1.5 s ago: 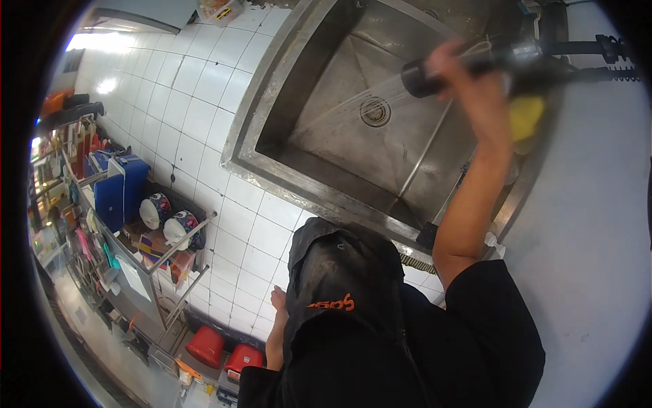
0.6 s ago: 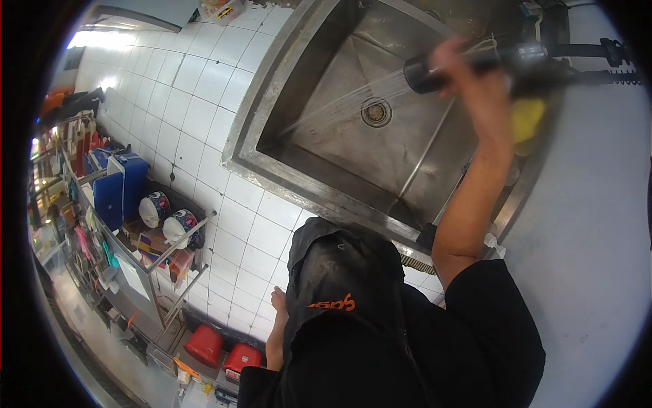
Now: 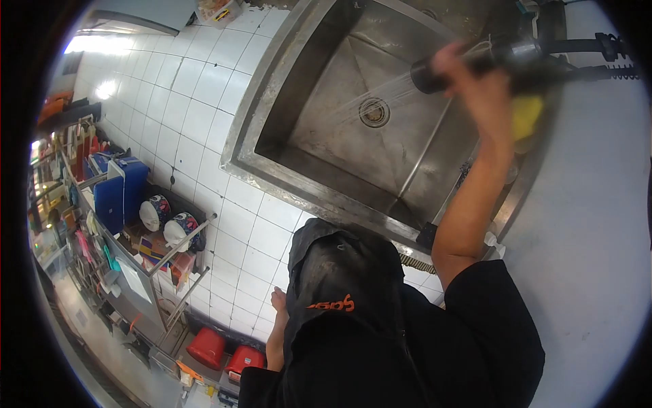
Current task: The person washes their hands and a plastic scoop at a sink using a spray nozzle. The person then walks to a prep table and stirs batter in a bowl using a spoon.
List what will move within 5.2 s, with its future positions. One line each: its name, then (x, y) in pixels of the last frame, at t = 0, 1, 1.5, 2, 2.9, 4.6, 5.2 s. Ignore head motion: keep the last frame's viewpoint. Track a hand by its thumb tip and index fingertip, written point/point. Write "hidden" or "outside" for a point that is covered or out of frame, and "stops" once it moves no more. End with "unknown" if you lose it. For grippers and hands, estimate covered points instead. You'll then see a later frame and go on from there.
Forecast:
black spray nozzle: (453, 69) (477, 56) (469, 63) (482, 71) (520, 79) stops
left hand: (278, 284)/(278, 292) (304, 116)/(310, 122) (314, 129)/(311, 134) (395, 108)/(398, 111) (492, 132)/(469, 122) (342, 255)/(357, 246) (433, 307)/(435, 297)
right hand: (443, 54)/(445, 56) (445, 54)/(449, 57) (470, 70)/(477, 64) (478, 83)/(488, 74) (451, 56)/(446, 54) (397, 315)/(389, 302) (470, 368)/(467, 367)

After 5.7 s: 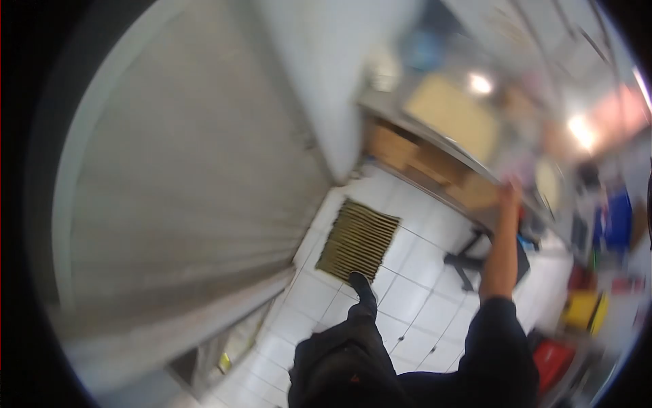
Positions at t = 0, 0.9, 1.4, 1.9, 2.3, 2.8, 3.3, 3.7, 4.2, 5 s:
pink plastic scoop: (517, 170) (165, 353) (141, 318) (135, 321) (136, 318) (136, 322) (131, 329) (132, 324) (134, 319) (138, 318)
left hand: (286, 369)/(283, 367) outside outside/(309, 406) outside outside outside/(229, 406) (134, 330)/(133, 329) (133, 302)/(129, 298) (137, 281)/(128, 278) (131, 275)/(126, 276)
right hand: (512, 178)/(511, 172) (169, 351)/(173, 354) (144, 320)/(148, 320) (140, 324)/(142, 323) (139, 320)/(141, 319) (139, 323)/(142, 323) (135, 331)/(138, 330) (139, 329)/(142, 328) (140, 324)/(142, 323) (145, 325)/(147, 325)

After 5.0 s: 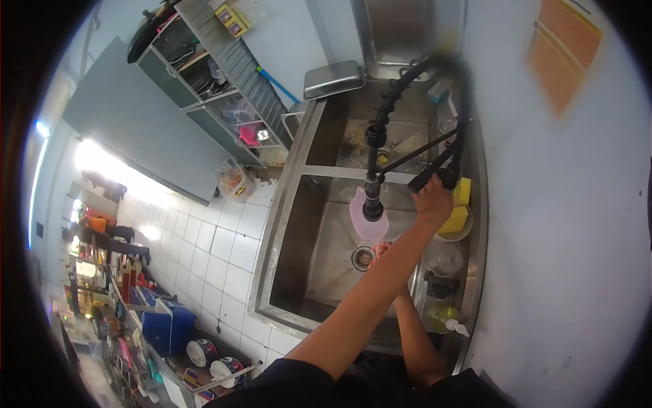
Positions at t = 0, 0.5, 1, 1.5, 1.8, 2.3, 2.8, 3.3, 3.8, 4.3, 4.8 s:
left hand: (446, 193)/(430, 174) (442, 184)/(425, 176) (440, 181)/(418, 174) (440, 180)/(419, 174) (438, 179)/(417, 174) (439, 182)/(419, 173) (440, 184)/(418, 173) (437, 179)/(417, 175) (437, 177)/(424, 175) (439, 178)/(426, 174) (444, 188)/(433, 174)

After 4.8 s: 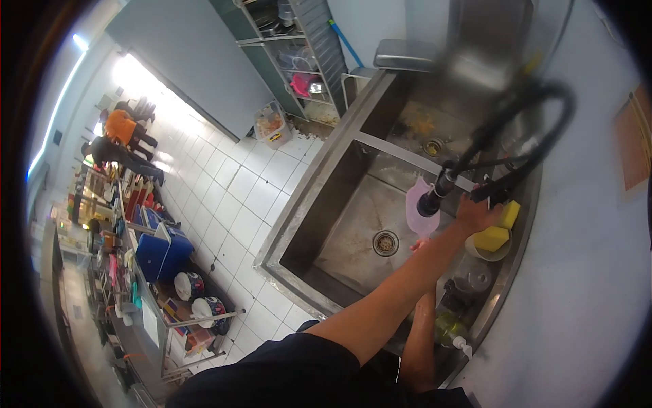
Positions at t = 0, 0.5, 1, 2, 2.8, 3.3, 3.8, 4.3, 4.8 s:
pink plastic scoop: (423, 211) (385, 232) (264, 312) hidden hidden hidden hidden hidden hidden
left hand: (498, 206)/(491, 188) (419, 328)/(434, 310) outside outside/(461, 406) outside outside outside outside outside
right hand: (424, 242)/(420, 240) (392, 264)/(388, 262) (295, 330)/(296, 330) outside unknown

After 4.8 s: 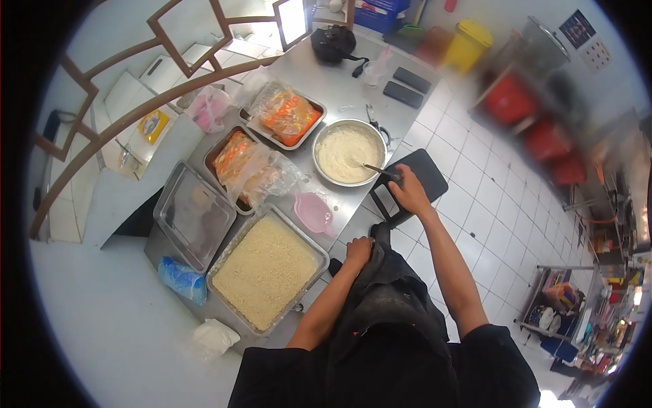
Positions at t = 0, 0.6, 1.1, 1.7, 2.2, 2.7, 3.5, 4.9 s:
metal spoon: (372, 168) (371, 164) (362, 160) (358, 154) (353, 167) (349, 160) (358, 162) (360, 143)
left hand: (368, 246)/(368, 243) (386, 188)/(379, 185) (368, 182)/(371, 183) (349, 174)/(352, 177) (349, 178)/(352, 180) stops
right hand: (394, 183)/(399, 169) (391, 160)/(389, 156) (380, 158)/(376, 153) (375, 155)/(368, 148) (366, 163)/(361, 160) (365, 157)/(361, 155) (372, 154)/(364, 150) (371, 139)/(364, 134)

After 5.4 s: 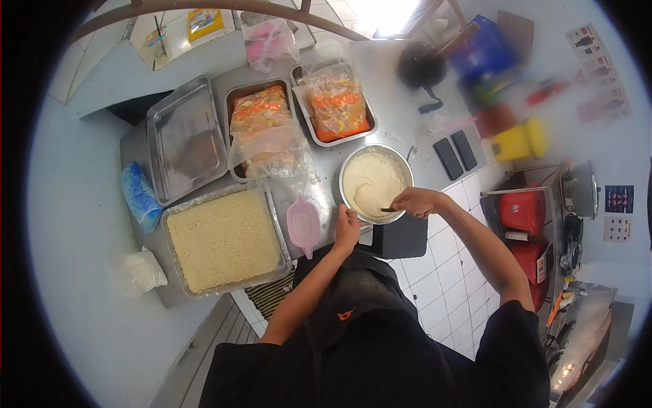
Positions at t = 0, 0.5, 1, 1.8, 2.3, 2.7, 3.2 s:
metal spoon: (385, 209) (378, 182) (379, 208) (405, 190) (375, 181) (402, 191) (384, 202)
right hand: (397, 208)/(393, 213) (387, 187)/(380, 186) (396, 221)/(390, 210) (414, 188)/(412, 193) (385, 183)/(376, 182) (421, 207)/(419, 201) (392, 219)/(393, 211)

